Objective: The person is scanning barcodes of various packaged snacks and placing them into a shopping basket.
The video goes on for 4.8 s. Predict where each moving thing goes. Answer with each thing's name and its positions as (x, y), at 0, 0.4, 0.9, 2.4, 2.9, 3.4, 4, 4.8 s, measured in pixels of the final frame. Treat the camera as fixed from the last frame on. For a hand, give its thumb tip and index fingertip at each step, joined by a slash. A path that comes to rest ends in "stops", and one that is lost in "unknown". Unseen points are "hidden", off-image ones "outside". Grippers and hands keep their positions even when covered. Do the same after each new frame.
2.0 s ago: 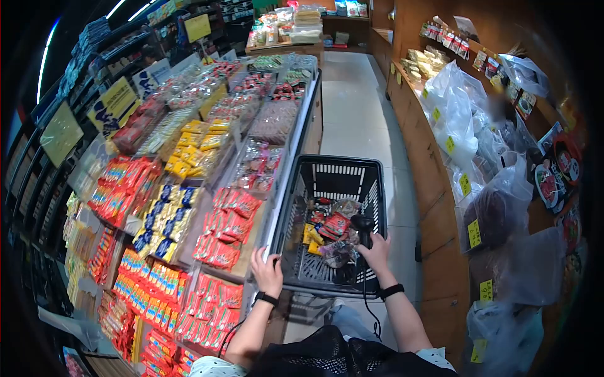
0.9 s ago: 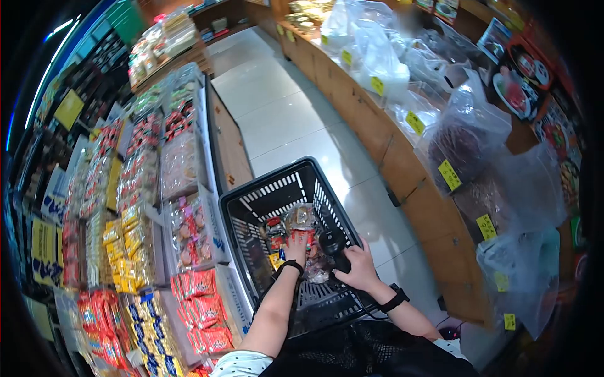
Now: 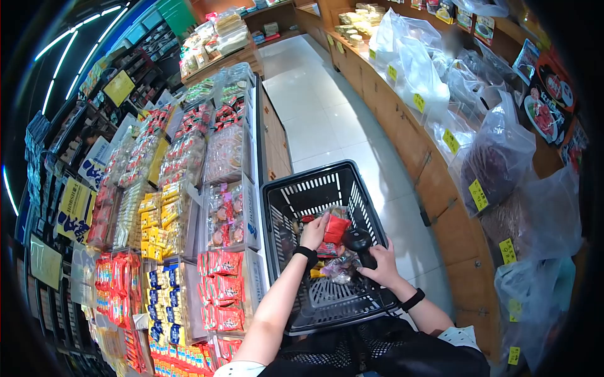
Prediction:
black handheld barcode scanner: (360, 245) (362, 246) (360, 252) (360, 254) (360, 251) (361, 244) (360, 246) (365, 258)
red snack packet: (335, 229) (324, 240) (226, 265) stops
red snack packet: (327, 250) (327, 250) (327, 250) (327, 250) (327, 250) (332, 246) (325, 237) (296, 262)
left hand: (327, 215)/(327, 221) (313, 227)/(313, 233) (212, 286)/(212, 273) (247, 320)/(240, 297) (240, 328)/(237, 307) (327, 262)/(330, 234) (317, 233)/(314, 238) (285, 270)/(285, 270)
right hand: (360, 270)/(365, 253) (361, 271)/(367, 258) (358, 277)/(362, 259) (360, 278)/(364, 259) (361, 274)/(364, 253) (360, 269)/(366, 254) (361, 268)/(366, 252) (368, 283)/(369, 264)

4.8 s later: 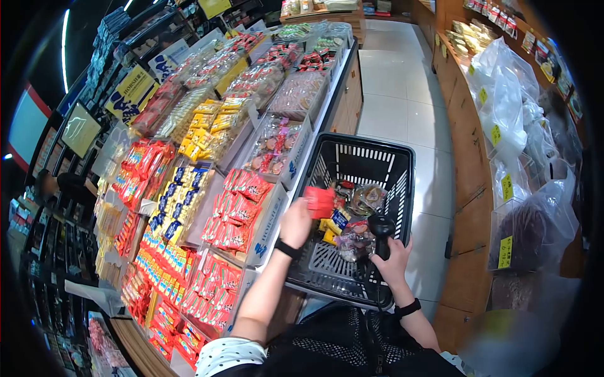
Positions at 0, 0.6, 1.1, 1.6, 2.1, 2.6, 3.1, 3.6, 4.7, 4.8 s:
red snack packet: (319, 202) (247, 222) (249, 219) (239, 213) (247, 216) stops
blue and pale yellow snack packet: (336, 221) (336, 221) (336, 221) (336, 221) (336, 221) (336, 221) (337, 220) (337, 213) (331, 216) (313, 213)
left hand: (306, 202)/(305, 203) (233, 224)/(243, 211) (247, 222)/(248, 206) (226, 215)/(228, 216) (235, 219)/(239, 214) (315, 200)/(319, 196) (344, 228)/(339, 213) (344, 217)/(337, 211) (327, 224)/(330, 216) (308, 226)/(306, 210)

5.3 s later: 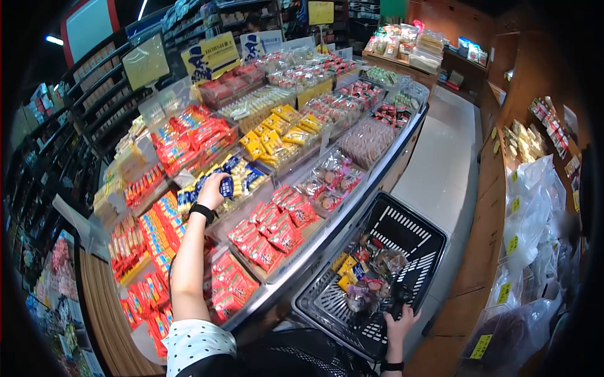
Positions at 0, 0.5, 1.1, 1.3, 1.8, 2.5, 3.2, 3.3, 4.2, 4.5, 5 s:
black plastic shopping basket: (374, 275) (374, 275) (374, 275) (374, 275) (374, 275) (374, 275) (374, 275) (374, 275) (370, 272) (376, 269) (381, 254)
black handheld barcode scanner: (400, 298) (399, 291) (400, 281) (400, 279) (398, 287) (395, 298) (392, 306) (392, 302) (387, 284) (388, 282) (398, 265)
blue and pale yellow snack packet: (357, 272) (357, 272) (356, 262) (358, 262) (382, 251) (372, 263) (212, 201) (213, 202) (216, 195) stops
left hand: (222, 193)/(229, 177) (293, 183)/(297, 162) (356, 273)/(363, 264) (359, 269)/(364, 262) (382, 254)/(380, 250) (366, 267)/(369, 260) (196, 207)/(205, 201) (193, 206)/(205, 201) (308, 283)/(314, 271) (307, 280)/(312, 273) (322, 261)/(327, 255)
right hand: (385, 315)/(402, 306) (384, 306)/(397, 298) (387, 296)/(398, 291) (387, 294)/(399, 287) (384, 301)/(399, 295) (382, 313)/(387, 309) (377, 320)/(384, 314) (377, 317)/(385, 313) (371, 295)/(378, 291) (371, 295)/(382, 291) (384, 277)/(394, 273)

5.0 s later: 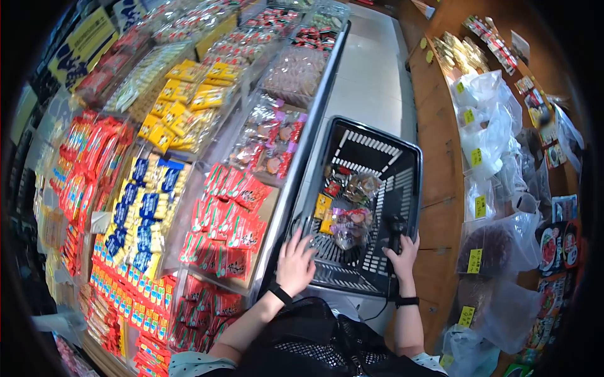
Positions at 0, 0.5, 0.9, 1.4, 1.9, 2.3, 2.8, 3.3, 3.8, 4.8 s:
black plastic shopping basket: (361, 209) (366, 180) stops
black handheld barcode scanner: (396, 231) (414, 193) (413, 187) (409, 187) (411, 187) (407, 187) (416, 191) (419, 194) (418, 192) (415, 181)
yellow snack packet: (327, 222) (327, 222) (320, 203) (322, 195) (354, 180) (365, 187) (325, 140) (198, 91) (216, 86) (216, 86)
yellow snack packet: (323, 205) (323, 205) (323, 205) (323, 205) (323, 205) (323, 205) (323, 205) (323, 205) (323, 205) (328, 179)
left hand: (311, 261)/(314, 253) (384, 211)/(382, 181) (348, 197)/(332, 193) (343, 191)/(334, 190) (375, 179)/(382, 175) (379, 188)/(382, 187) (333, 134)/(337, 133) (205, 80)/(194, 88) (230, 70)/(207, 63) (342, 181)/(344, 172)
right hand: (385, 250)/(393, 239) (407, 212)/(414, 201) (409, 204)/(415, 198) (403, 204)/(410, 197) (404, 205)/(411, 199) (403, 205)/(410, 198) (407, 210)/(414, 203) (410, 214)/(418, 206) (411, 210)/(417, 204) (410, 198)/(418, 193)

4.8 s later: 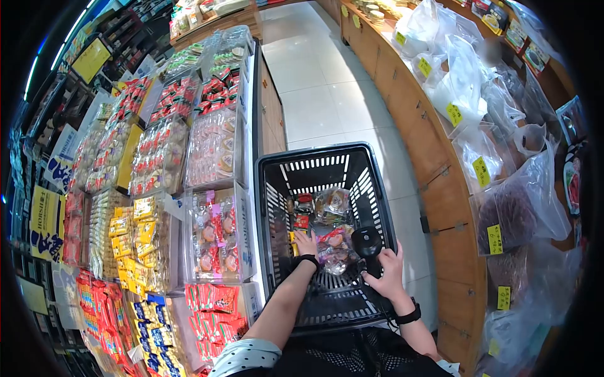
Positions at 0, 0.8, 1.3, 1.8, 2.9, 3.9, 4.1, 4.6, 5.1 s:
black plastic shopping basket: (327, 238) (327, 238) (327, 238) (327, 238) (327, 238) (314, 244) (310, 232) (304, 160) (315, 150)
black handheld barcode scanner: (368, 247) (377, 259) (372, 261) (371, 272) (358, 269) (341, 267) (334, 258) (332, 162) (374, 129)
yellow snack packet: (298, 241) (327, 227) (340, 241) (218, 266) (149, 250) stops
left hand: (309, 243)/(309, 230) (314, 249)/(322, 233) (333, 261)/(337, 246) (208, 306)/(200, 289) (273, 335)/(263, 322) (255, 325)/(258, 317) (258, 315)/(257, 307) (251, 225)/(254, 215) (266, 202)/(252, 192)
right hand: (364, 274)/(375, 260) (370, 288)/(373, 274) (368, 288)/(376, 269) (366, 297)/(374, 282) (354, 292)/(362, 275) (336, 291)/(345, 273) (331, 277)/(334, 269) (328, 181)/(337, 170) (384, 139)/(368, 141)

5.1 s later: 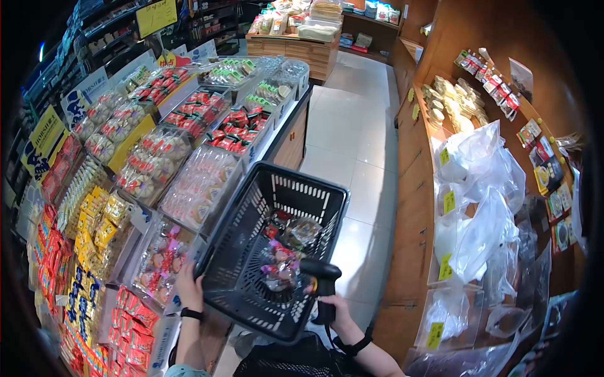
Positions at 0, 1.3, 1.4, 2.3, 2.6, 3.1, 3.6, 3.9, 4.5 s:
black handheld barcode scanner: (323, 283) (436, 154) (428, 142) (311, 85) (281, 104) (261, 120) (264, 117) (262, 116) (269, 128)
clear pastry packet with pink trim: (281, 264) (281, 264) (281, 264) (281, 264) (285, 279) (281, 274) (276, 272) (271, 271) (276, 232)
left hand: (196, 279)/(187, 266) (307, 219)/(293, 222) (303, 222)/(291, 222) (307, 224)/(305, 239) (288, 267)/(295, 285) (279, 272)/(277, 279) (273, 260)/(278, 279) (272, 269)/(275, 271) (254, 228)/(259, 217)
right hand: (322, 301)/(310, 289) (437, 156)/(432, 155) (428, 142)/(423, 143) (317, 83)/(308, 89) (289, 98)/(280, 109) (269, 113)/(264, 126) (270, 111)/(268, 123) (269, 110)/(267, 122) (278, 117)/(278, 129)

